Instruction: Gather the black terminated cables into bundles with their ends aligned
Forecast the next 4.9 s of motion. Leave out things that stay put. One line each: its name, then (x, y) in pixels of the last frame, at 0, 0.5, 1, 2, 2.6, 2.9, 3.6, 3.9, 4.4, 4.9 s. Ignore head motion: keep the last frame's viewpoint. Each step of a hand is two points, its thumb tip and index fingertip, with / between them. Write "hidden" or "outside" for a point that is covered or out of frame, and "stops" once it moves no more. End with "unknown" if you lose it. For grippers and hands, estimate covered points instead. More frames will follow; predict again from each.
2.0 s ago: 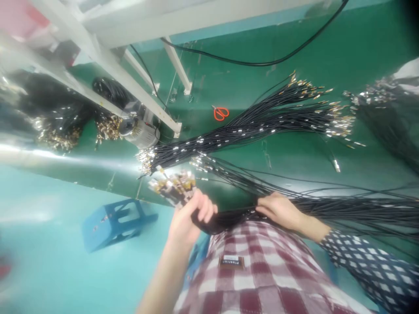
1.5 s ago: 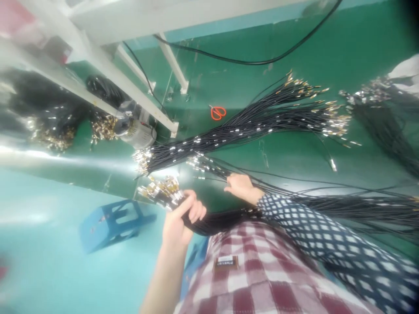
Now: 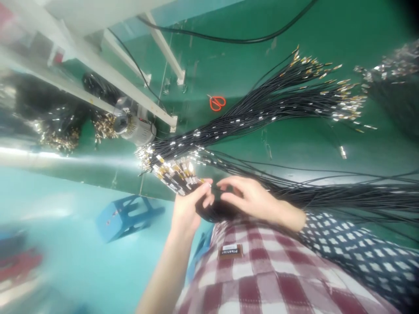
thick bundle of black terminated cables: (221, 211) (216, 213) (216, 213) (216, 211) (216, 215) (217, 217) (214, 213) (220, 211) (216, 238) (219, 223)
black terminated cable: (226, 192) (214, 185) hidden hidden hidden hidden hidden hidden hidden hidden
black terminated cable: hidden hidden (244, 178) (244, 195) (250, 199) (225, 196) hidden hidden hidden hidden
black terminated cable: hidden hidden hidden hidden hidden hidden hidden (270, 165) (262, 193) (243, 206)
left hand: (211, 184)/(210, 182) (207, 184)/(211, 186) (198, 185)/(200, 193) (206, 179)/(208, 174) (208, 183)/(206, 185) (208, 186)/(210, 180) (201, 189)/(204, 196) (207, 184)/(204, 201) (177, 218)/(176, 242) (221, 193)/(215, 188)
right hand: (229, 196)/(225, 191) (199, 185)/(211, 203) (228, 174)/(229, 172) (243, 197)/(246, 202) (245, 198)/(242, 196) (216, 193)/(218, 201) (253, 149)/(260, 143) (257, 150)/(260, 151) (245, 186)/(245, 193) (239, 203)/(240, 213)

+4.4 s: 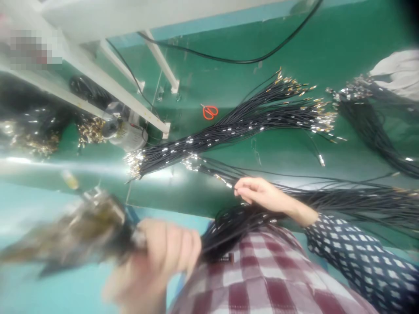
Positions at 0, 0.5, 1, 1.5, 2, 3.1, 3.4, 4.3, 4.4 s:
thick bundle of black terminated cables: (209, 244) (211, 230) (214, 227) (213, 227) (212, 225) (209, 223) (200, 233) (204, 221) (205, 220)
black terminated cable: (252, 199) (235, 212) (228, 207) (224, 208) (225, 208) (233, 211) hidden hidden hidden
black terminated cable: hidden hidden hidden hidden hidden hidden hidden (228, 193) (233, 200)
left hand: (170, 225)/(168, 251) (214, 200)/(208, 195) (214, 196)/(204, 196) (213, 196)/(205, 197) (212, 195)/(203, 197) (200, 198)/(200, 205) (173, 202)/(171, 221) (188, 193)/(188, 186) (193, 191)/(193, 181)
right hand: (236, 193)/(236, 200) (230, 209)/(232, 220) (229, 206)/(227, 208) (218, 204)/(219, 217) (220, 206)/(221, 216) (232, 210)/(237, 211) (263, 205)/(268, 210) (218, 195)/(222, 198) (231, 201)/(234, 203)

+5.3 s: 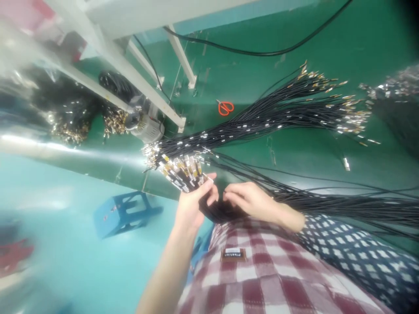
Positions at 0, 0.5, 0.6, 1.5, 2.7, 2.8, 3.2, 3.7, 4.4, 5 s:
black terminated cable: hidden hidden (239, 173) (241, 174) (254, 201) (248, 201) (241, 201) hidden hidden hidden
black terminated cable: hidden hidden hidden hidden hidden hidden hidden (243, 175) (258, 211) (248, 217)
left hand: (213, 181)/(213, 178) (210, 189)/(209, 192) (206, 190)/(205, 194) (207, 185)/(201, 194) (211, 185)/(211, 185) (210, 185)/(211, 185) (210, 192)/(210, 192) (206, 198)/(205, 199) (207, 177)/(207, 179) (212, 181)/(205, 187)
right hand: (229, 195)/(228, 200) (221, 183)/(224, 191) (228, 177)/(231, 177) (234, 175)/(232, 174) (247, 201)/(246, 202) (246, 201)/(242, 197) (242, 201)/(243, 201) (233, 175)/(234, 172) (270, 223)/(276, 224) (251, 226)/(257, 223)

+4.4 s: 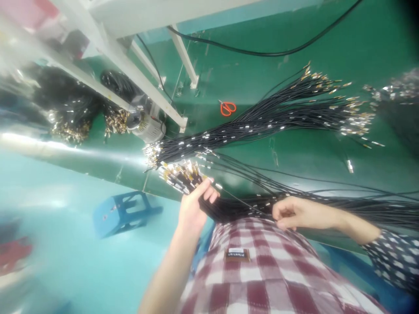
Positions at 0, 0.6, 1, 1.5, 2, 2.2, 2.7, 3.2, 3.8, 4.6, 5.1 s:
black terminated cable: (262, 213) (252, 219) (240, 199) hidden hidden hidden hidden hidden hidden hidden hidden
black terminated cable: hidden hidden hidden hidden (241, 176) (241, 180) (255, 206) (263, 207) (231, 209) hidden hidden
black terminated cable: hidden hidden hidden hidden hidden hidden hidden hidden hidden (256, 175) (253, 213)
left hand: (211, 178)/(210, 180) (216, 182)/(209, 188) (219, 183)/(219, 183) (215, 193)/(214, 195) (209, 186)/(206, 187) (206, 183)/(206, 188) (214, 184)/(215, 182) (213, 187)/(213, 186) (212, 188)/(213, 191) (207, 182)/(210, 181) (216, 185)/(215, 184)
right hand: (274, 225)/(280, 226) (255, 228)/(261, 225) (227, 198)/(231, 209) (224, 189)/(228, 197) (231, 177)/(232, 175) (229, 179)/(230, 179) (251, 208)/(255, 209) (262, 211)/(263, 211) (219, 198)/(224, 211) (254, 177)/(255, 179) (256, 209)/(258, 212)

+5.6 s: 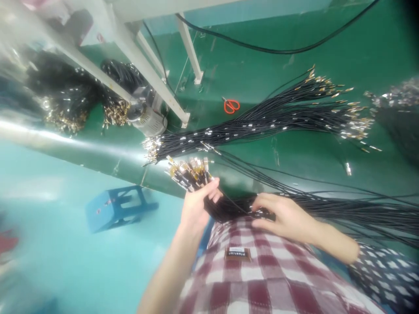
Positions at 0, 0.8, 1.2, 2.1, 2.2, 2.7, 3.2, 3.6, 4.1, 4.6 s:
black terminated cable: hidden (243, 173) (242, 177) (241, 168) (240, 168) (247, 192) (244, 209) (237, 204) (236, 205) (235, 199)
left hand: (221, 181)/(215, 184) (209, 180)/(207, 185) (212, 180)/(208, 189) (207, 180)/(209, 187) (207, 180)/(207, 190) (212, 176)/(210, 171) (220, 185)/(219, 182) (219, 188)/(218, 184) (221, 184)/(218, 188) (226, 188)/(221, 189)
right hand: (251, 219)/(252, 215) (231, 172)/(233, 171) (233, 175)/(233, 175) (229, 165)/(229, 163) (229, 164)/(229, 164) (247, 189)/(248, 193) (244, 202)/(243, 206) (226, 204)/(229, 211) (227, 203)/(229, 205) (225, 196)/(227, 199)

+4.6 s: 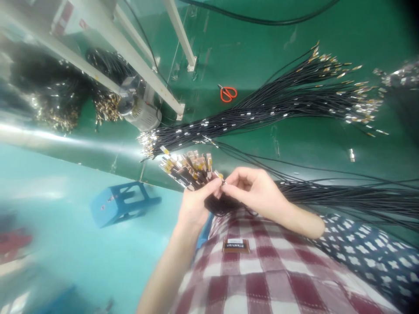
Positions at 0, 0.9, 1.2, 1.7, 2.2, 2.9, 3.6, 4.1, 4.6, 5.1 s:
thick bundle of black terminated cables: (221, 204) (222, 204) (223, 203) (224, 201) (225, 204) (220, 200) (220, 196) (222, 199) (222, 197) (219, 196)
black terminated cable: (232, 192) (234, 193) (237, 193) (234, 186) (223, 176) hidden hidden hidden hidden hidden
black terminated cable: hidden hidden hidden hidden hidden (251, 163) (248, 164) (231, 186) (241, 195) (236, 178)
left hand: (222, 180)/(218, 182) (222, 182)/(218, 183) (221, 180)/(218, 181) (222, 178)/(219, 173) (225, 181)/(220, 179) (208, 177)/(202, 188) (206, 170)/(205, 165) (214, 169)/(212, 171) (210, 168)/(210, 168) (205, 168)/(210, 162)
right hand: (222, 189)/(224, 192) (222, 189)/(226, 190) (225, 184)/(226, 190) (226, 177)/(223, 181) (208, 169)/(215, 171) (240, 162)/(239, 162) (242, 165)/(245, 172) (223, 185)/(229, 190) (248, 201)/(246, 203) (230, 175)/(231, 187)

